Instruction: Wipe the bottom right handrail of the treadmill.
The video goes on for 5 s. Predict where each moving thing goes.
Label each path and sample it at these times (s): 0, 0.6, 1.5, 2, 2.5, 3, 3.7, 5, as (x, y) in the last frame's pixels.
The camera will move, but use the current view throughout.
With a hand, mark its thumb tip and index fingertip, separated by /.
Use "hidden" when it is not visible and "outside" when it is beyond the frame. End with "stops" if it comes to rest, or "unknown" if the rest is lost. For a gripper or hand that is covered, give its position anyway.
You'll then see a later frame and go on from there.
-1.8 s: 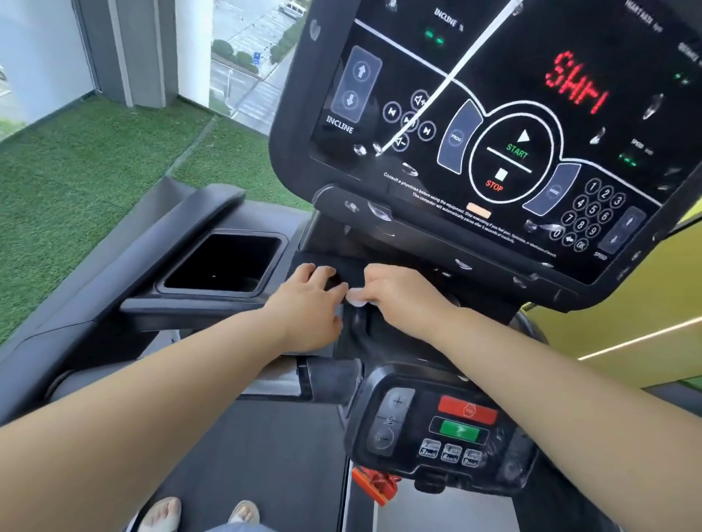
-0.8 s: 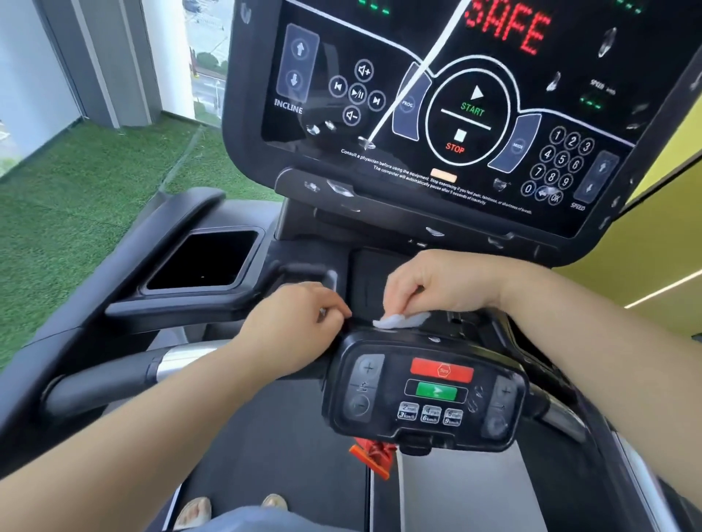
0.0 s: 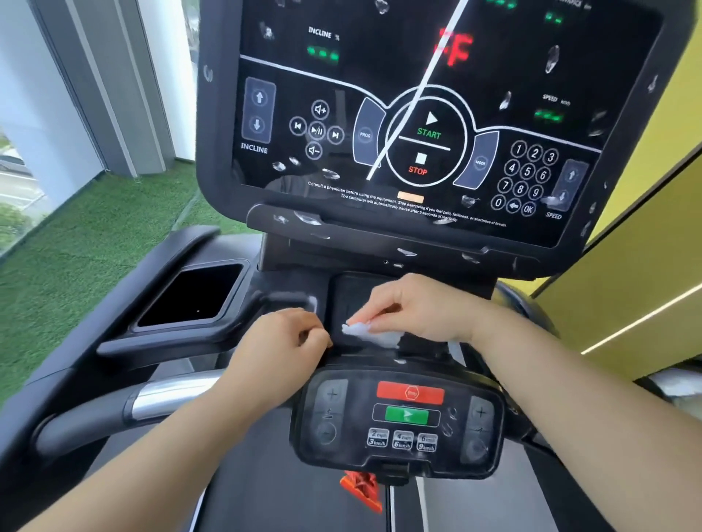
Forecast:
small white wipe: (366, 331) (360, 344) (453, 359) (464, 357) (363, 303) (368, 321) (381, 313) (404, 286)
left hand: (319, 326)/(331, 348) (313, 329)/(331, 348) (345, 330)/(366, 352) (330, 332)/(358, 348) (333, 303)/(344, 303) (315, 311)/(321, 282) stops
right hand: (366, 327)/(348, 326) (360, 335)/(338, 337) (446, 357)/(444, 370) (451, 351)/(445, 358) (381, 301)/(367, 310) (395, 326)/(381, 328) (395, 332)/(365, 314) (379, 320)/(369, 283)

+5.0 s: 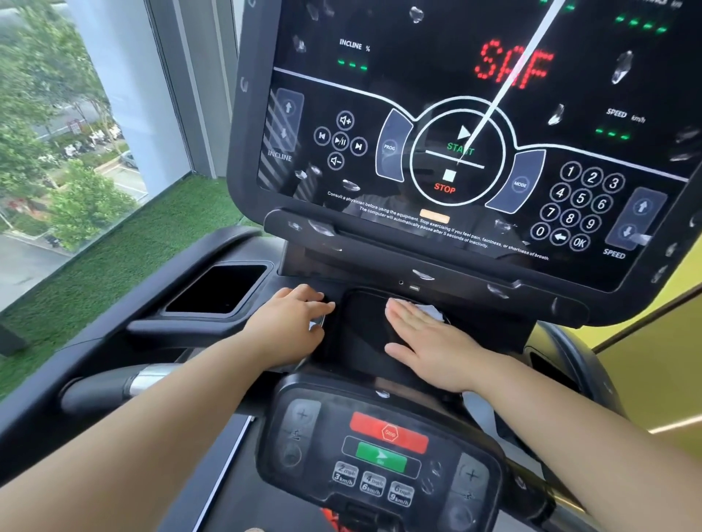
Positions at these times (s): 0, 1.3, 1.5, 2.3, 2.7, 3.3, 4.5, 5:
small white wipe: (422, 312) (425, 325) (414, 348) (378, 334) (361, 326) (340, 329) (338, 351) (365, 356)
left hand: (321, 318)/(340, 294) (329, 315)/(341, 295) (330, 315)/(340, 295) (324, 314)/(339, 296) (321, 312)/(338, 302) (328, 336)/(351, 346) (318, 337)/(346, 357) (340, 336)/(356, 366)
right hand: (388, 344)/(386, 303) (423, 357)/(410, 321) (428, 368)/(402, 342) (389, 356)/(368, 330) (374, 348)/(354, 320) (352, 357)/(330, 329) (339, 357)/(339, 362) (362, 356)/(361, 362)

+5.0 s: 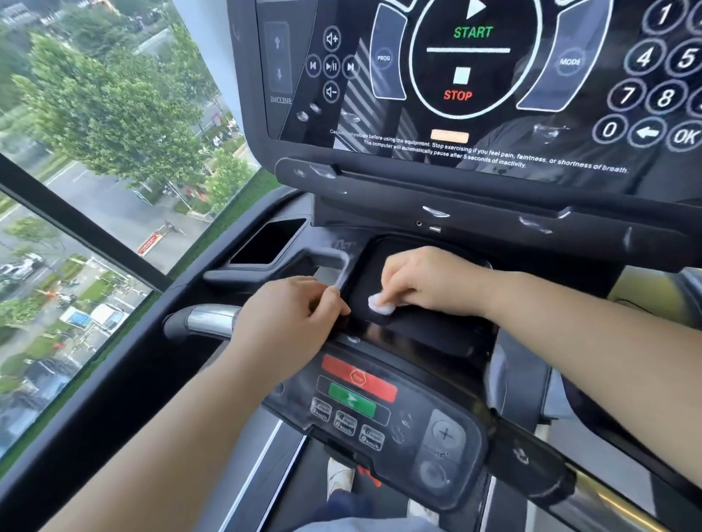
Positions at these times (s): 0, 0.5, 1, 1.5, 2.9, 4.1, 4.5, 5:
small white wipe: (381, 304) (403, 320) (428, 298) (433, 311) (411, 339) (366, 317) (344, 311) (368, 327)
left hand: (331, 282)/(350, 312) (337, 279)/(357, 311) (336, 280)/(357, 314) (334, 281)/(356, 314) (333, 285)/(355, 313) (291, 283)/(319, 301) (289, 280)/(318, 304) (288, 283)/(317, 308)
right hand: (376, 304)/(378, 311) (404, 319)/(406, 327) (429, 296)/(439, 305) (442, 312)/(453, 323) (389, 323)/(414, 342) (369, 325)/(354, 322) (339, 316)/(330, 310) (367, 334)/(359, 329)

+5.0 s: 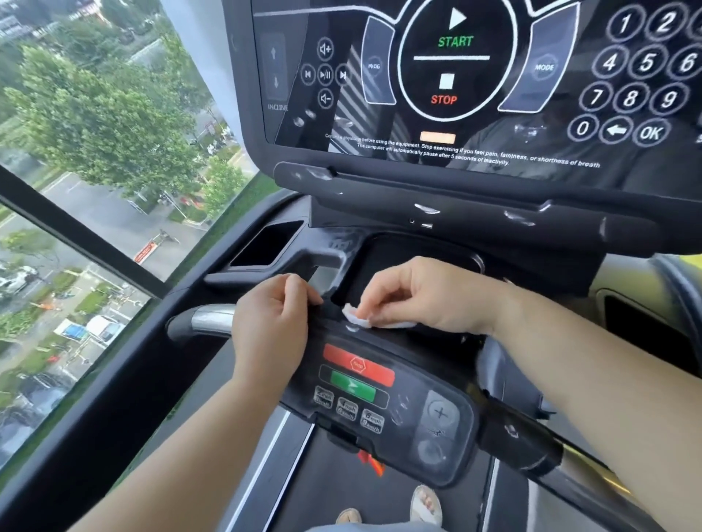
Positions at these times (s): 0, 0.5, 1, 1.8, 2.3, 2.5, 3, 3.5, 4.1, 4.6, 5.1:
small white wipe: (366, 318) (398, 325) (457, 348) (354, 325) (337, 335) (368, 342) (373, 337) (358, 333) (335, 327) (258, 335) (277, 331)
left hand: (290, 279)/(318, 302) (294, 283)/(321, 307) (291, 294)/(322, 309) (284, 298)/(321, 302) (287, 298)/(320, 304) (285, 300)/(321, 303) (287, 299)/(322, 301) (249, 307)/(294, 304) (254, 309)/(294, 304) (227, 305)/(273, 294) (224, 311)/(276, 293)
right hand: (365, 325)/(358, 320) (396, 328)/(386, 323) (446, 340)/(439, 342) (356, 327)/(343, 325) (331, 333)/(326, 327) (355, 336)/(372, 352) (381, 341)/(396, 363) (354, 328)/(381, 349) (322, 320)/(350, 344) (269, 350)/(267, 343) (270, 369)/(254, 394)

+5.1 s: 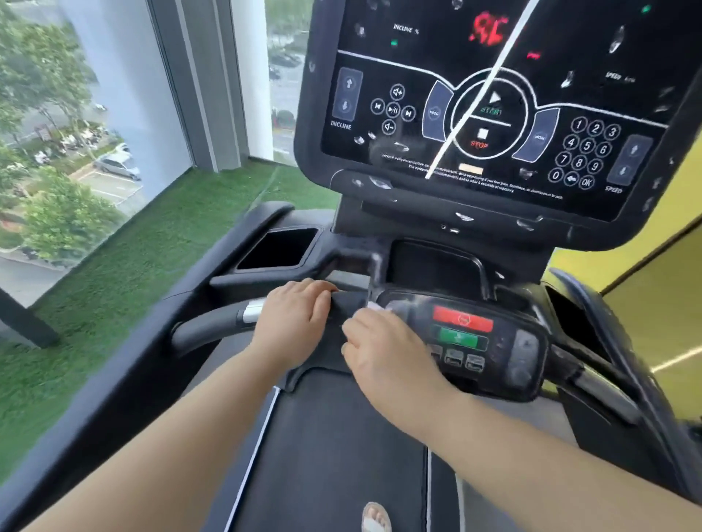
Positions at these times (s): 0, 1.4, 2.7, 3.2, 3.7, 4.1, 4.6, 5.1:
small white wipe: (374, 307) (445, 349) (441, 321) (451, 331) (449, 320) (463, 315) (495, 342) (511, 341)
left hand: (325, 291)/(334, 284) (373, 281)/(384, 278) (380, 311)/(385, 282) (364, 313)/(387, 276) (368, 314)/(386, 277) (370, 312)/(389, 277) (421, 308)/(432, 278) (420, 307)/(427, 283)
right hand: (362, 345)/(363, 363) (457, 343)/(446, 332) (444, 339)/(440, 318) (454, 337)/(453, 321) (455, 344)/(441, 320) (462, 318)/(452, 326) (486, 332)/(490, 367) (505, 352)/(507, 349)

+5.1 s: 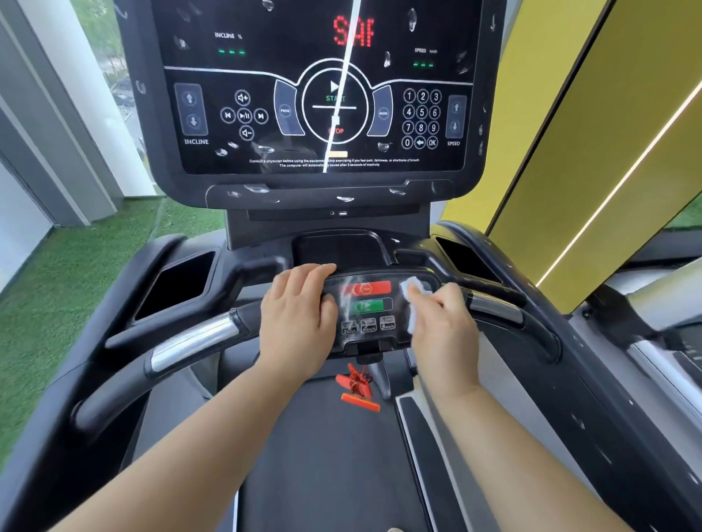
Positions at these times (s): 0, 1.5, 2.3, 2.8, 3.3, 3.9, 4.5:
small white wipe: (411, 293) (415, 298) (412, 330) (379, 327) (424, 296) (419, 300) (317, 268)
left hand: (323, 291)/(327, 267) (324, 288)/(328, 267) (327, 289)/(327, 267) (326, 290)/(326, 267) (326, 289)/(326, 267) (325, 292)/(327, 270) (313, 292)/(309, 261)
right hand: (410, 304)/(411, 301) (411, 295)/(422, 305) (413, 340)/(409, 322) (380, 339)/(376, 319) (433, 302)/(428, 306) (426, 306)/(419, 293) (330, 267)/(323, 276)

